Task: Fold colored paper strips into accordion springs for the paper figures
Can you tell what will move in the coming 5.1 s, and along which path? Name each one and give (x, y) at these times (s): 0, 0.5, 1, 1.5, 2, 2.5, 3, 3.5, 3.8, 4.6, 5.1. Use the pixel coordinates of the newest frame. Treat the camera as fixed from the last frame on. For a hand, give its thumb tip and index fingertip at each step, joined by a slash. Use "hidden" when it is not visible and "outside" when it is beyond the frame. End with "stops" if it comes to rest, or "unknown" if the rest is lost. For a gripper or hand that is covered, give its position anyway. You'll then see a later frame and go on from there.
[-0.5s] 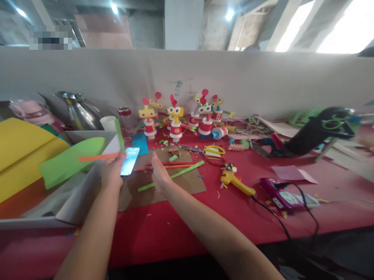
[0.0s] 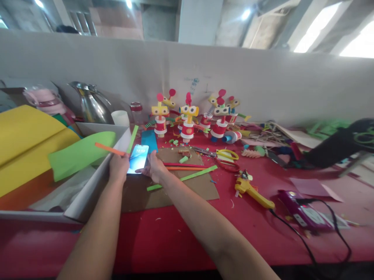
joined orange and green paper strips: (126, 154) (154, 158) (193, 164) (198, 167) (197, 168) (198, 168) (197, 167) (199, 166) (198, 167) stops
right hand: (153, 149)/(147, 155) (154, 147)/(147, 151) (194, 168)/(190, 169) (198, 170)/(195, 170) (197, 171)/(194, 170) (198, 170)/(195, 169) (198, 170)/(195, 169) (201, 169)/(199, 167) stops

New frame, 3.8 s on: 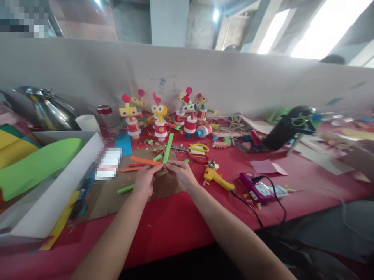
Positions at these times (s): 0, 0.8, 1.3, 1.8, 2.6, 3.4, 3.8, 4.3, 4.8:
left hand: (165, 164)/(161, 164) (164, 166)/(162, 164) (162, 167)/(160, 164) (165, 166)/(162, 163) (164, 165)/(156, 159) (172, 168)/(168, 157) (166, 162)/(165, 161) (165, 161)/(164, 158) (166, 163)/(166, 163)
right hand: (166, 165)/(165, 164) (165, 166)/(166, 164) (165, 166)/(166, 163) (167, 164)/(166, 164) (166, 166)/(163, 161) (171, 160)/(170, 158) (168, 163)/(166, 161) stops

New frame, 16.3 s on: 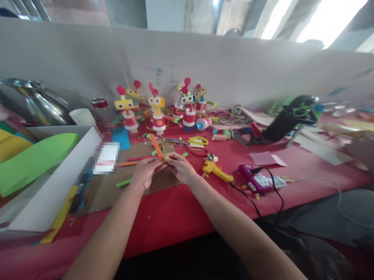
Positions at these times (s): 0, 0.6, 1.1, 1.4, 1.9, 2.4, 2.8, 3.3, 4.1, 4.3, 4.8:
joined orange and green paper strips: (163, 159) (163, 157) (164, 155) (164, 156) (164, 155) (163, 157) (165, 153) (163, 156) (156, 156) (159, 159) (161, 160)
left hand: (166, 160)/(164, 159) (164, 162)/(164, 157) (163, 159)/(163, 157) (163, 159)/(162, 152) (166, 158)/(164, 156) (164, 157)/(162, 159) (166, 156)/(164, 156) (164, 157)/(163, 157) (157, 156)/(155, 156) (161, 160)/(158, 158) (162, 162)/(160, 156)
right hand: (166, 158)/(167, 157) (165, 156)/(167, 156) (166, 156)/(167, 155) (165, 157)/(164, 155) (165, 157)/(164, 155) (165, 158)/(165, 157) (166, 155)/(168, 154) (164, 157)/(166, 155) (161, 161)/(161, 153) (159, 164)/(160, 156) (160, 166)/(161, 163)

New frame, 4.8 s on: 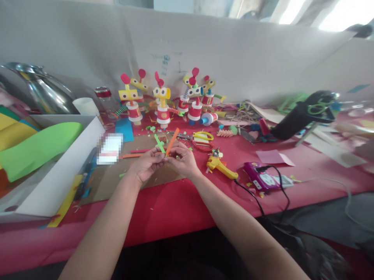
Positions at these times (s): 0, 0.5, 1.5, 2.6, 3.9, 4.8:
joined orange and green paper strips: (165, 154) (164, 149) (167, 150) (171, 149) (168, 149) (168, 150)
right hand: (164, 160)/(166, 157) (167, 153)/(166, 150) (169, 151)/(170, 151) (173, 148)/(174, 149) (172, 148)/(171, 148) (170, 151)/(170, 149)

